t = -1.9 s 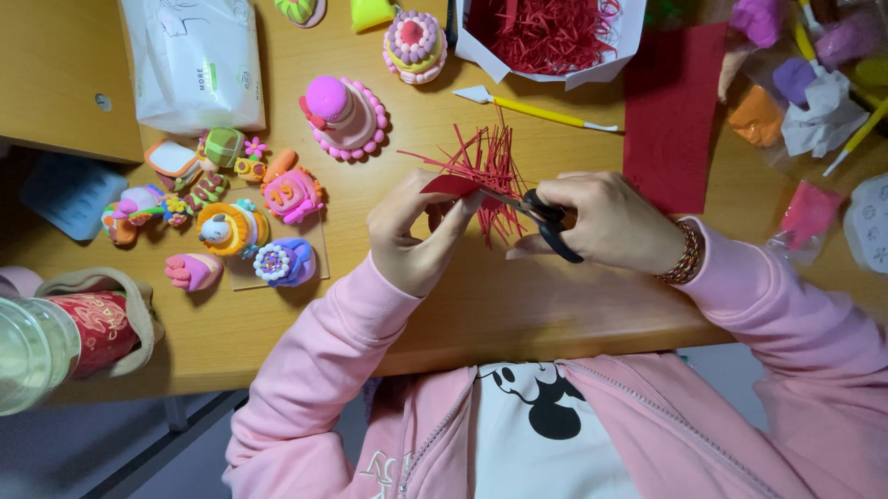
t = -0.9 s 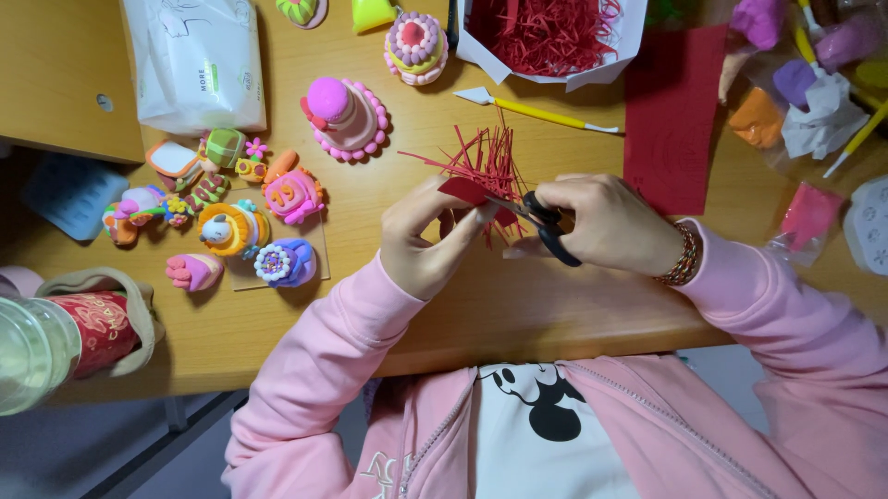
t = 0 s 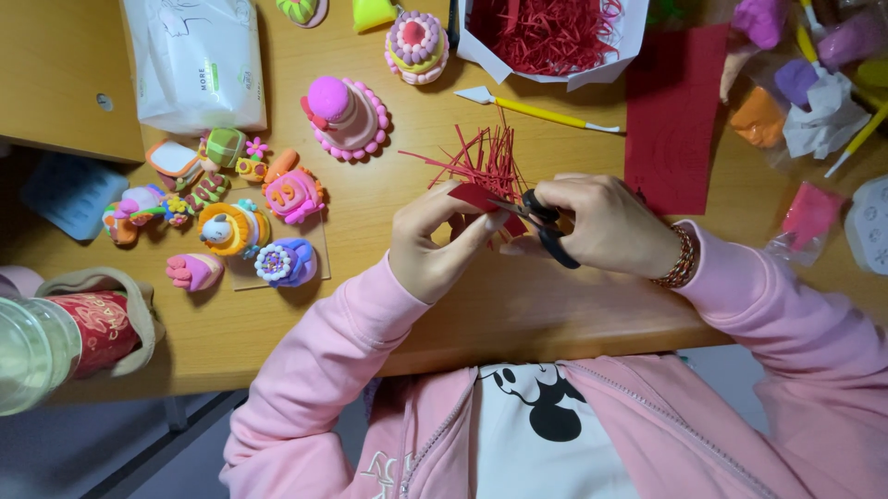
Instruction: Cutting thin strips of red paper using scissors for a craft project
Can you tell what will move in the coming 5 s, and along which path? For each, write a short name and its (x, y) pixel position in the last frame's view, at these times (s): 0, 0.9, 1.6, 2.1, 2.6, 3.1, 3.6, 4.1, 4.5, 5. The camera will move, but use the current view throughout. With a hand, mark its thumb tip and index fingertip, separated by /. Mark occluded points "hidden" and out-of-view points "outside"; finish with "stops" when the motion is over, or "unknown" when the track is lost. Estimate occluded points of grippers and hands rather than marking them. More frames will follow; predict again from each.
black-handled scissors: (533, 219) (535, 218) (534, 218) (536, 217) (538, 217) (539, 215) (541, 210) (544, 207) (544, 203) (533, 217)
small piece of red paper: (483, 202) (491, 207) (500, 213) (509, 216) (515, 217) (519, 220) (517, 215) (515, 213) (446, 168) (456, 182)
left hand: (506, 212)/(503, 215) (514, 219)/(513, 221) (523, 225)/(524, 225) (526, 233)/(522, 229) (536, 236)/(531, 236) (539, 238)/(528, 244) (534, 239)/(523, 244) (533, 237)/(520, 244) (472, 189)/(473, 189) (485, 196)/(480, 198)
right hand: (511, 246)/(561, 229) (514, 237)/(565, 229) (519, 230)/(561, 228) (536, 223)/(562, 228) (536, 225)/(561, 225) (531, 227)/(565, 223) (531, 223)/(570, 221) (529, 223)/(569, 224) (524, 238)/(542, 218) (514, 262)/(540, 221)

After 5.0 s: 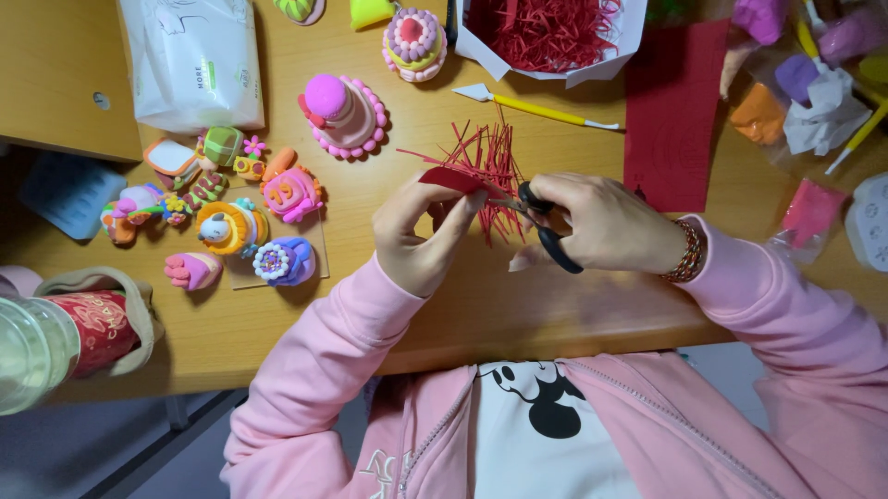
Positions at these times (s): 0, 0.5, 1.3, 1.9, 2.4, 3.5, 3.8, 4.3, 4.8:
small piece of red paper: (454, 180) (457, 185) (470, 194) (471, 195) (476, 198) (498, 211) (498, 211) (505, 218) (514, 221)
left hand: (483, 195)/(478, 196) (483, 197)/(479, 197) (495, 202)/(493, 204) (495, 206)/(494, 208) (500, 211)/(501, 211) (517, 221)/(518, 222) (518, 222)/(520, 224) (526, 231)/(528, 226) (539, 240)/(538, 236)
right hand: (512, 261)/(538, 219) (515, 257)/(544, 223) (521, 238)/(557, 224) (510, 237)/(549, 225) (514, 235)/(559, 228) (523, 229)/(557, 229) (516, 231)/(560, 230) (526, 226)/(560, 228) (531, 222)/(557, 226)

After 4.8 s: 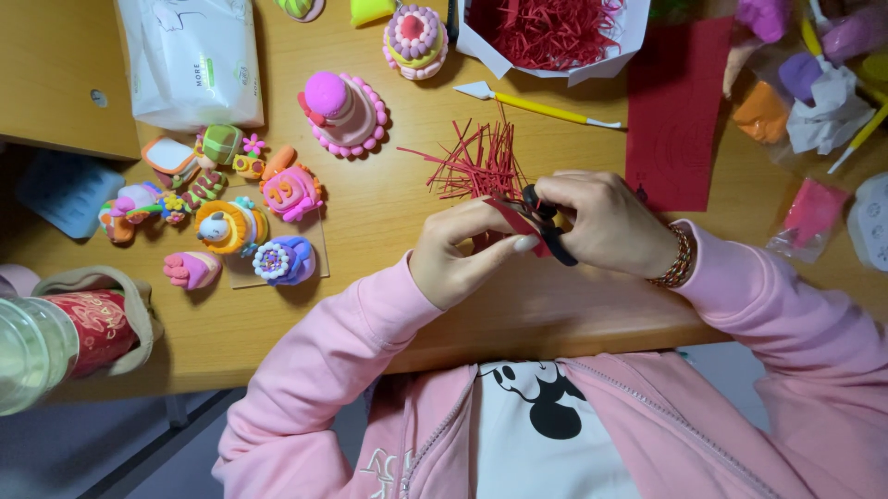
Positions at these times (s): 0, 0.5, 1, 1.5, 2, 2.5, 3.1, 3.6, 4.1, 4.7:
black-handled scissors: (534, 216) (537, 212) (541, 201) (604, 135) (546, 167) (546, 169) (539, 198) (537, 204) stops
small piece of red paper: (516, 220) (520, 220) (520, 223) (380, 138) (449, 151) (446, 169) (425, 176) (446, 186) stops
small pile of thin red paper strips: (483, 168) (483, 168) (483, 168) (483, 168) (484, 177) (459, 169) stops
left hand: (541, 239)/(540, 235) (553, 241)/(549, 239) (548, 240)/(540, 237) (411, 150)/(415, 134) (461, 172)/(460, 123) (487, 188)/(478, 182) (466, 177)/(462, 176) (475, 190)/(476, 186) stops
right hand: (532, 221)/(559, 225) (536, 222)/(559, 223) (529, 221)/(560, 218) (559, 152)/(556, 156) (508, 197)/(496, 158) (504, 191)/(510, 180) (523, 247)/(546, 203) (523, 255)/(547, 210) (523, 258)/(541, 209) (527, 249)/(554, 216)

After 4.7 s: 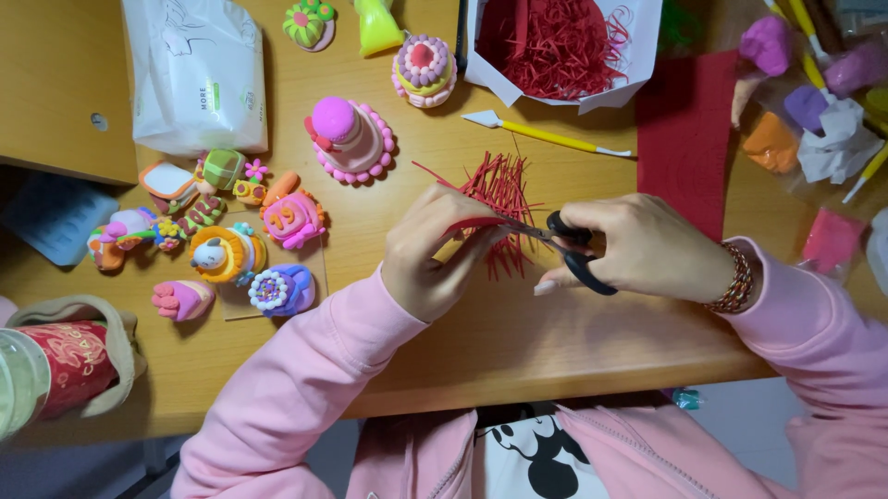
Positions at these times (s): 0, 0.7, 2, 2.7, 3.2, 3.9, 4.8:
small piece of red paper: (476, 223) (481, 225) (488, 223) (501, 233) (511, 241) (523, 238) (528, 247)
left hand: (503, 227)/(505, 226) (511, 233)/(509, 234) (497, 225)/(503, 224) (510, 236)/(512, 235) (521, 244)/(521, 240) (514, 242)/(516, 235) (498, 235)/(504, 238)
right hand: (547, 287)/(575, 252) (546, 287)/(573, 255) (552, 276)/(581, 253) (550, 270)/(584, 258) (547, 271)/(588, 261) (556, 262)/(588, 254) (548, 263)/(584, 261)

